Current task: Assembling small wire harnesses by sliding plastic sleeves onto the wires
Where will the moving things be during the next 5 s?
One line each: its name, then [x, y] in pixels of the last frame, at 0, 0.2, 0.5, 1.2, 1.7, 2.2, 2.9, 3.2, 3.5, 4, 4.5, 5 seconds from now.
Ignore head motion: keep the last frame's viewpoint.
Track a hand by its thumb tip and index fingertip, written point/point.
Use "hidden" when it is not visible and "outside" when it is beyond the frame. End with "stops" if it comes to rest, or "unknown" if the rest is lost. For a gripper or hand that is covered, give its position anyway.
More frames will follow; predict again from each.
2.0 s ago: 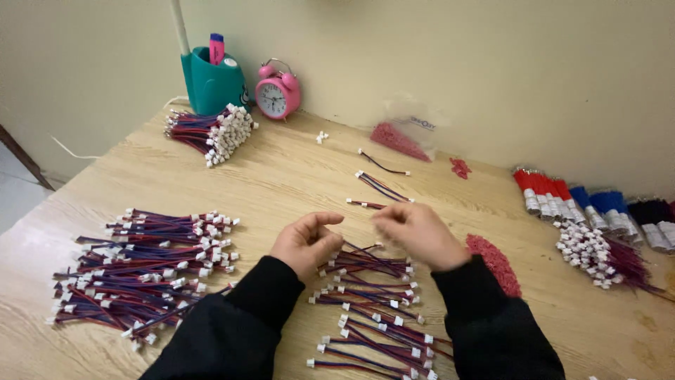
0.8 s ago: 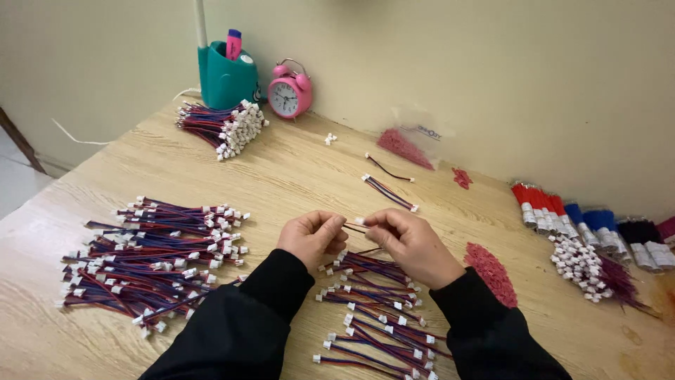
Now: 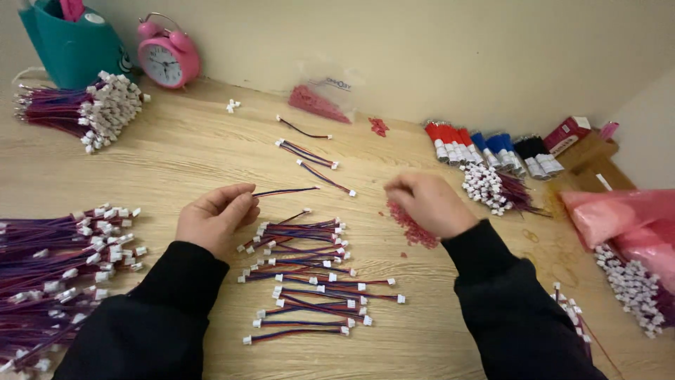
red and blue wire harness with white connectors: [283, 191] [281, 189] [283, 189] [285, 190] [285, 193] [287, 194] [287, 195] [284, 196] [276, 196] [273, 195] [273, 204] [276, 208]
left hand: [252, 198]/[251, 187] [246, 196]/[248, 187] [249, 195]/[251, 188] [250, 197]/[252, 190] [249, 198]/[251, 191] [250, 199]/[252, 192] [256, 203]/[258, 195] [260, 203]/[263, 195] [257, 201]/[260, 194] [255, 197]/[257, 189] [273, 204]/[267, 187] [277, 209]/[271, 190]
right hand: [387, 193]/[387, 188] [384, 217]/[385, 210] [377, 211]/[381, 211] [391, 204]/[382, 203] [408, 241]/[403, 234] [409, 239]/[407, 237] [346, 220]/[341, 208] [314, 193]/[311, 189] [300, 195]/[301, 187] [288, 197]/[290, 185] [274, 207]/[268, 199] [274, 211]/[276, 200]

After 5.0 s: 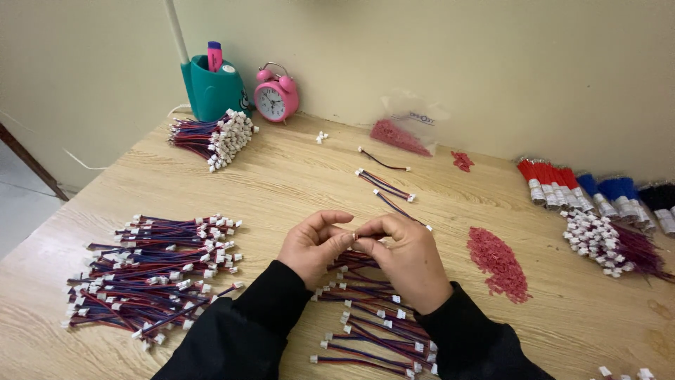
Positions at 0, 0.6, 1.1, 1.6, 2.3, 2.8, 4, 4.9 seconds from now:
red and blue wire harness with white connectors: [400, 209] [400, 209] [400, 209] [392, 202] [359, 236] [371, 235] [355, 220] [350, 236]
left hand: [354, 238]/[350, 219] [351, 239]/[346, 216] [353, 246]/[356, 236] [353, 245]/[356, 238] [345, 230]/[349, 226] [335, 229]/[335, 218] [343, 227]/[339, 210] [355, 236]/[352, 215]
right hand: [353, 240]/[355, 230] [358, 242]/[354, 236] [385, 194]/[386, 187] [385, 192]/[400, 201] [364, 239]/[374, 235] [484, 308]/[484, 300] [370, 233]/[369, 220] [352, 240]/[353, 232]

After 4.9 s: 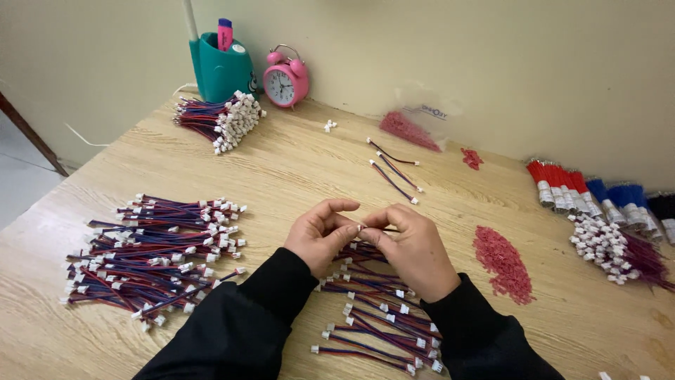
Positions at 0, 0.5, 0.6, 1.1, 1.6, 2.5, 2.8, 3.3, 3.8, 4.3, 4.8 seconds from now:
red and blue wire harness with white connectors: [360, 228] [358, 230] [359, 231] [376, 233] hidden hidden hidden hidden hidden hidden hidden
red and blue wire harness with white connectors: [393, 184] [393, 184] [393, 184] [393, 184] [385, 177] [378, 229] stops
left hand: [362, 228]/[360, 207] [355, 228]/[356, 204] [359, 230]/[360, 207] [361, 234]/[365, 216] [350, 223]/[348, 200] [344, 222]/[346, 213] [346, 223]/[349, 213] stops
right hand: [360, 232]/[362, 224] [367, 231]/[360, 226] [368, 233]/[363, 227] [372, 218]/[370, 216] [393, 188]/[399, 189] [510, 298]/[494, 282] [515, 290]/[500, 287] [488, 291]/[484, 286] [472, 287]/[478, 288] [472, 273]/[474, 272] [460, 278]/[464, 280]

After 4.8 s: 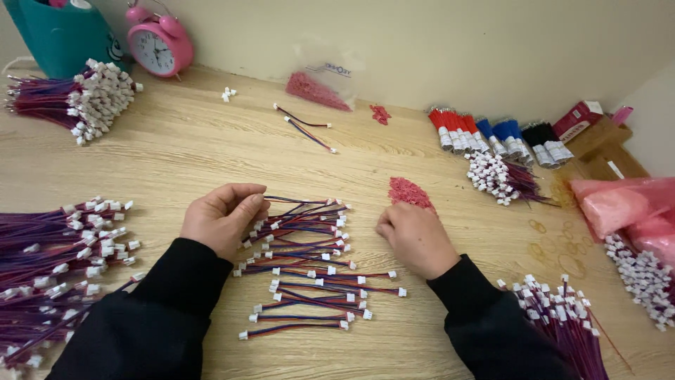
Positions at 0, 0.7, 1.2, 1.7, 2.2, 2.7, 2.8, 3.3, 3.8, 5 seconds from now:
red and blue wire harness with white connectors: [295, 199] [269, 187] [268, 183] [264, 192] [265, 193] [264, 196] [264, 197] [267, 196] [262, 193] hidden
red and blue wire harness with white connectors: [310, 135] [310, 135] [310, 135] [310, 135] [310, 135] [310, 135] [310, 135] [310, 135] [310, 135] [301, 197]
left hand: [262, 198]/[264, 189] [254, 184]/[253, 179] [256, 187]/[256, 181] [262, 192]/[255, 179] [265, 191]/[257, 179] [270, 196]/[261, 180] [269, 197]/[262, 181] [272, 198]/[269, 180] [266, 192]/[257, 168] [263, 194]/[266, 181]
right hand: [379, 227]/[384, 228] [286, 186]/[287, 191] [282, 187]/[280, 182] [262, 192]/[261, 184] [260, 196]/[263, 194] [267, 197]/[263, 196] [265, 197]/[260, 197] [274, 202]/[266, 195] [269, 197]/[266, 187] [327, 196]/[336, 198]

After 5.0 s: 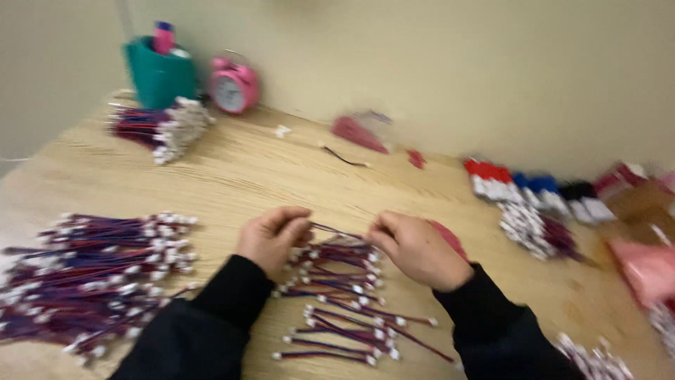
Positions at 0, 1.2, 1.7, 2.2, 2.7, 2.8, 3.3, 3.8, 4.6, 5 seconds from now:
red and blue wire harness with white connectors: [337, 231] [328, 223] [326, 221] [314, 221] [312, 219] [311, 220] [310, 221] [307, 223] [333, 233] hidden
left hand: [305, 225]/[308, 214] [292, 218]/[295, 211] [298, 217]/[297, 212] [301, 216]/[300, 210] [299, 216]/[295, 204] [301, 218]/[296, 205] [306, 221]/[300, 207] [304, 221]/[298, 207] [308, 222]/[309, 210] [307, 221]/[309, 217]
right hand: [366, 234]/[374, 237] [401, 249]/[403, 247] [393, 228]/[393, 227] [329, 217]/[324, 218] [320, 224]/[319, 213] [319, 222]/[315, 213] [313, 222]/[315, 213] [308, 224]/[305, 222] [338, 174]/[338, 170] [352, 172]/[355, 175]

